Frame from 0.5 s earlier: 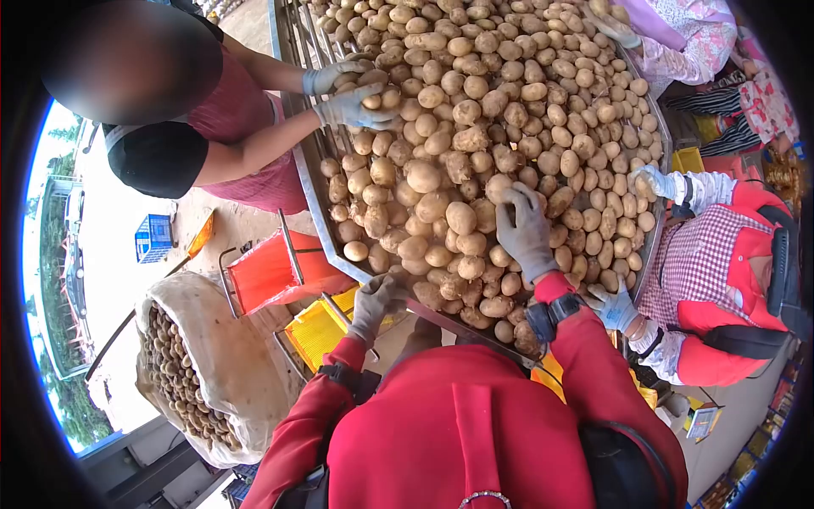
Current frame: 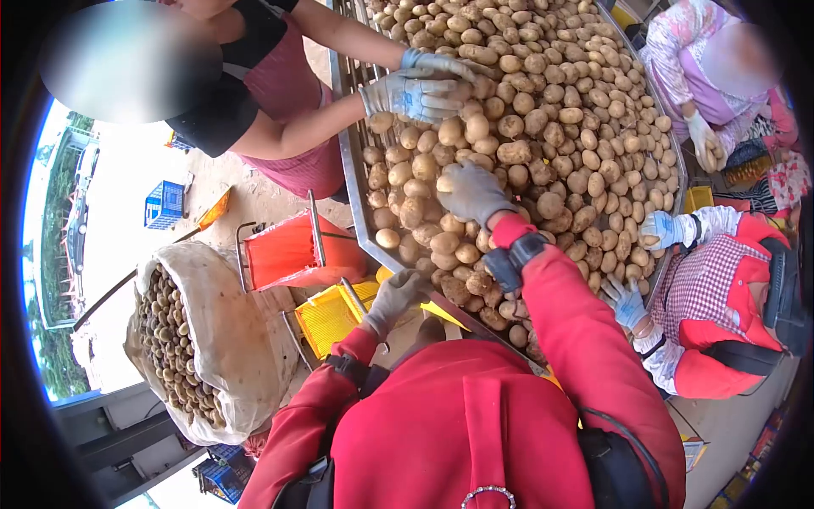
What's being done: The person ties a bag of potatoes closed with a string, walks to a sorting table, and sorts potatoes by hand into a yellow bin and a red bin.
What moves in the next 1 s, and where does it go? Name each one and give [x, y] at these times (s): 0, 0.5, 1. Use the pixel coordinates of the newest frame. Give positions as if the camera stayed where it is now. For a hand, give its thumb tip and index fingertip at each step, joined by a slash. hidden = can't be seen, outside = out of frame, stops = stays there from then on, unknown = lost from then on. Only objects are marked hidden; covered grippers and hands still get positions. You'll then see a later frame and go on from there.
light brown potato: [449, 186] [488, 263] [488, 288]
left hand: [417, 277]/[424, 274] [476, 267]/[477, 244] [480, 286]/[476, 269]
right hand: [444, 189]/[454, 178] [493, 279]/[482, 239] [485, 302]/[478, 271]

